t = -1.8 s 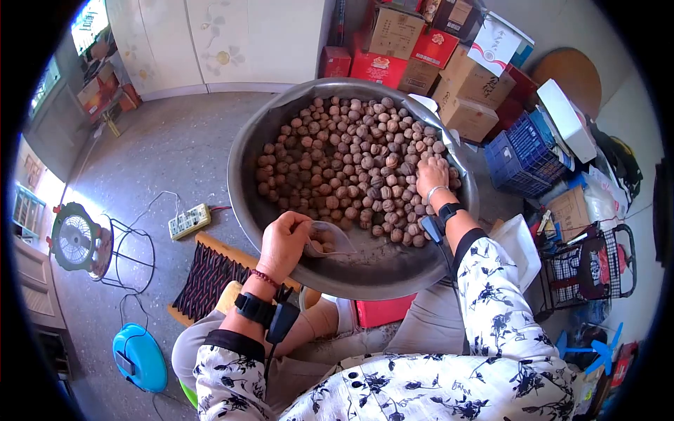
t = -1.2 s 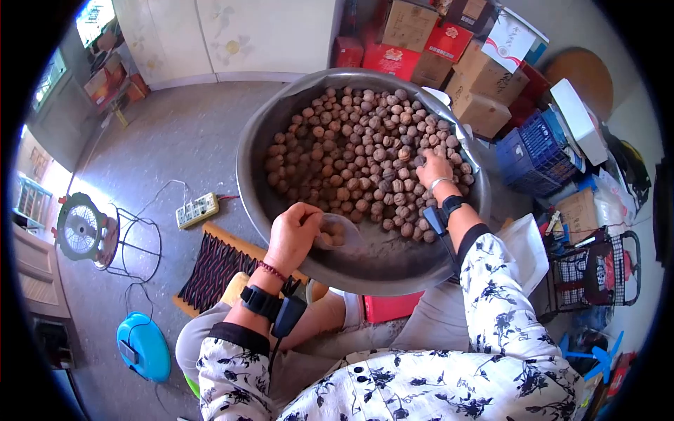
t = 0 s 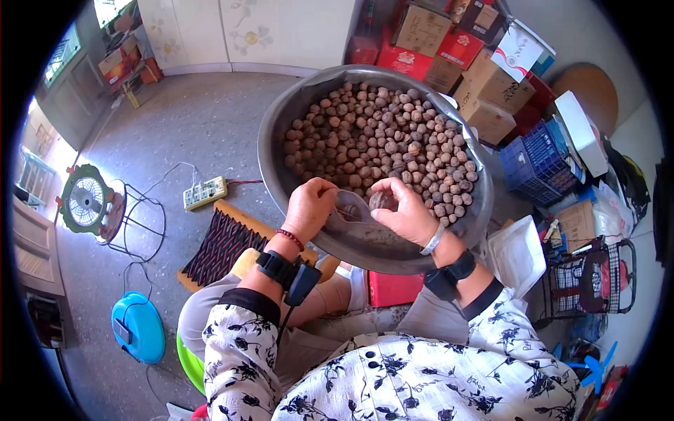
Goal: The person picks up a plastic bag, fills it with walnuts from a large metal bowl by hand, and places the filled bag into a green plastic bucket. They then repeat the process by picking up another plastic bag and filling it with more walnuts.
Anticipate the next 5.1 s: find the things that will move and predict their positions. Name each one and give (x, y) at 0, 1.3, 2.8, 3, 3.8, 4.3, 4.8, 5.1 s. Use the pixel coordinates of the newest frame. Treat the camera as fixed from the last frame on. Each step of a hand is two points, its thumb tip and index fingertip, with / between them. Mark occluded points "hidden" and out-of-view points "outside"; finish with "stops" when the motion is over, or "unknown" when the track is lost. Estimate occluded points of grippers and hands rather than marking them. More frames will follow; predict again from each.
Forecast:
right hand: (373, 211)/(373, 192) (457, 177)/(464, 173) (376, 203)/(376, 196) (372, 201)/(371, 193) (470, 172)/(470, 164) (474, 176)/(475, 169) (468, 194)/(467, 184) (472, 176)/(479, 167)

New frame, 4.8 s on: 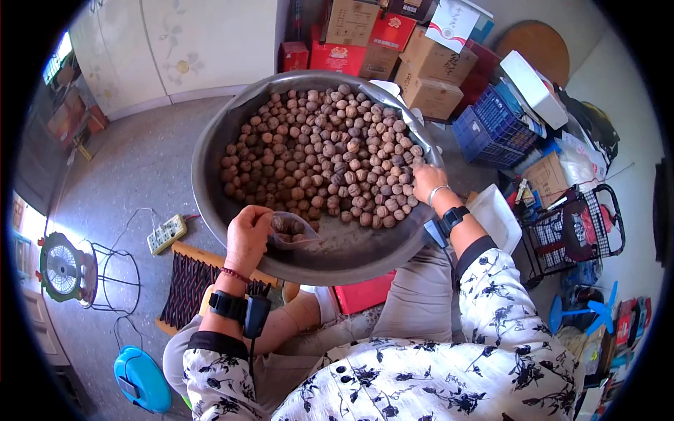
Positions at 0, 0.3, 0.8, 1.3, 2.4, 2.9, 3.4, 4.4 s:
small clear plastic bag: (291, 230) (293, 232) (290, 231) (287, 231) (286, 230) (300, 243) (104, 314) outside
handful of walnuts: hidden hidden (408, 159) (303, 222) hidden hidden hidden hidden
left hand: (269, 213)/(271, 211) (268, 212)/(271, 211) (268, 211)/(270, 211) (268, 208)/(270, 209) (264, 206)/(267, 207) (294, 227)/(288, 217) (88, 314)/(86, 324) outside
right hand: (420, 179)/(416, 168) (419, 159)/(425, 149) (408, 160)/(414, 152) (306, 228)/(303, 209) (306, 229)/(313, 223) (308, 217)/(306, 215) (323, 237)/(324, 230) (325, 236)/(328, 237)

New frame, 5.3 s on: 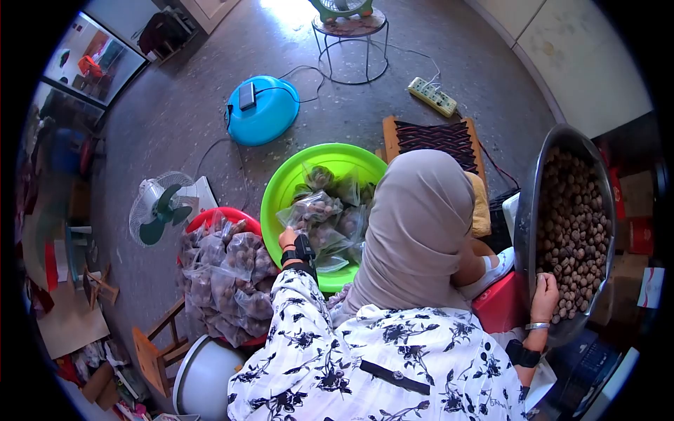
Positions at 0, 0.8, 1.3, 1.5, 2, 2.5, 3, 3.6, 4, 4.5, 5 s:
small clear plastic bag: hidden hidden hidden hidden hidden (516, 376) (516, 374) (591, 319) (568, 250) (577, 249) (570, 249)
left hand: (290, 221)/(292, 229) (318, 212)/(308, 194) (326, 188)/(317, 170) (324, 171)/(314, 151) (468, 91)/(476, 73) (596, 218)/(597, 210) (561, 230)/(562, 230) (567, 259)/(565, 256) (569, 251)/(560, 257) stops
right hand: (543, 273)/(540, 274) (544, 278)/(543, 276) (568, 313)/(569, 314) (564, 352)/(564, 353) (520, 384)/(521, 383) (520, 387)/(520, 386) (520, 386)/(518, 385) (581, 320)/(579, 321) (565, 259)/(561, 260) stops

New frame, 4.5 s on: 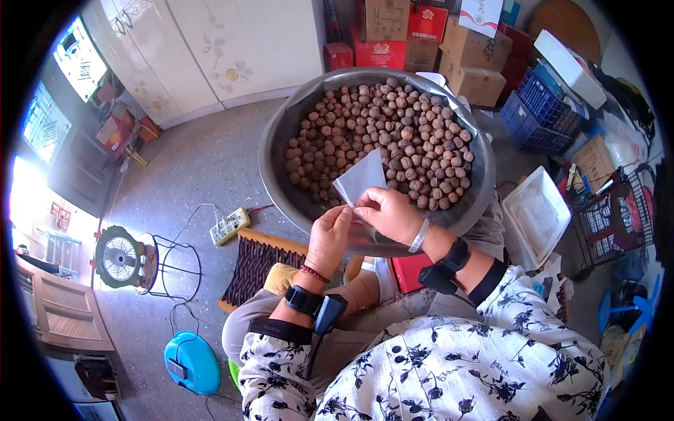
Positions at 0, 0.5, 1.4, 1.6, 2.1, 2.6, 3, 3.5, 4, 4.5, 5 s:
small clear plastic bag: (362, 183) (360, 194) (368, 210) (375, 228) (353, 216) (358, 220) (363, 228) (354, 204) (350, 206) (340, 207) (343, 207)
left hand: (346, 205)/(359, 209) (350, 207)/(360, 211) (359, 218)/(357, 221) (358, 218)/(361, 227) (350, 204)/(339, 196) (353, 214)/(355, 210) (351, 218)/(354, 215) (358, 200)/(349, 195) (330, 203)/(332, 194) (320, 197)/(321, 192) (321, 196)/(322, 192)
right hand: (356, 207)/(360, 207) (358, 211)/(359, 214) (362, 206)/(366, 209) (365, 203)/(366, 211) (361, 214)/(363, 208) (365, 215)/(373, 212) (371, 218)/(370, 216) (352, 206)/(354, 204) (373, 194)/(377, 195) (376, 214)/(369, 206) (366, 184)/(366, 179)

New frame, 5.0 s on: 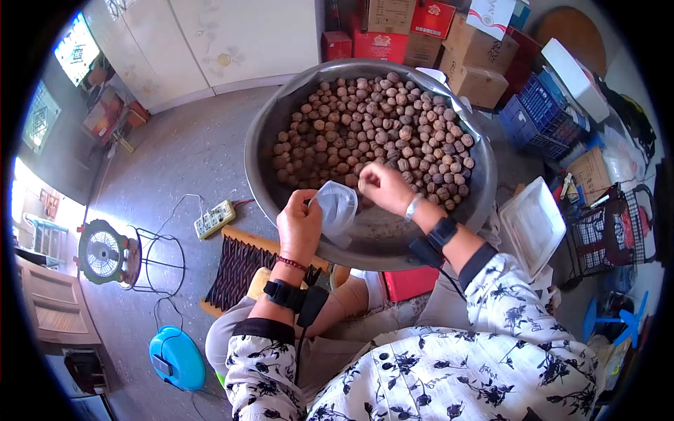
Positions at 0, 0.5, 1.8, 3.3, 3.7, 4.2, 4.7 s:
left hand: (314, 198)/(314, 194) (314, 198)/(313, 194) (329, 199)/(329, 187) (329, 196)/(330, 185) (328, 195)/(331, 184) (321, 184)/(322, 175) (325, 187)/(325, 177)
right hand: (361, 186)/(362, 181) (370, 173)/(373, 171) (358, 188)/(360, 168) (357, 183)/(357, 164) (394, 205)/(396, 202) (342, 302)/(343, 288) (383, 283)/(380, 275)

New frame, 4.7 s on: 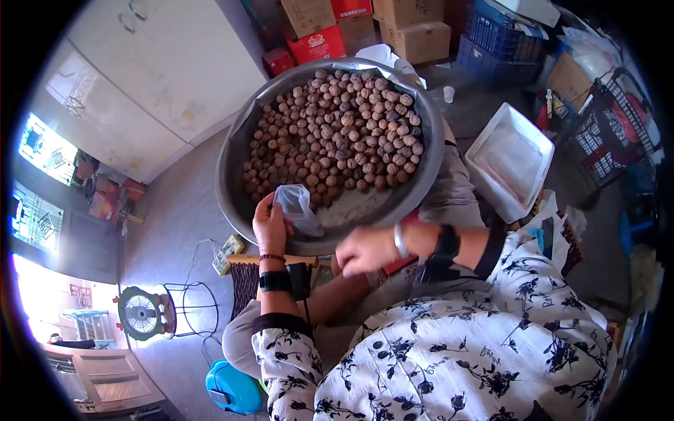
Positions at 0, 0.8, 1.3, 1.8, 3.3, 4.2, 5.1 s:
left hand: (277, 199)/(277, 191) (275, 203)/(277, 193) (276, 201)/(278, 192) (281, 203)/(283, 196) (280, 204)/(283, 196) (282, 203)/(283, 195) (288, 207)/(289, 197)
right hand: (346, 270)/(346, 263) (403, 137)/(403, 129) (294, 192)/(295, 179) (395, 141)/(393, 131) (398, 130)/(399, 121) (290, 186)/(293, 172) (382, 136)/(378, 127)

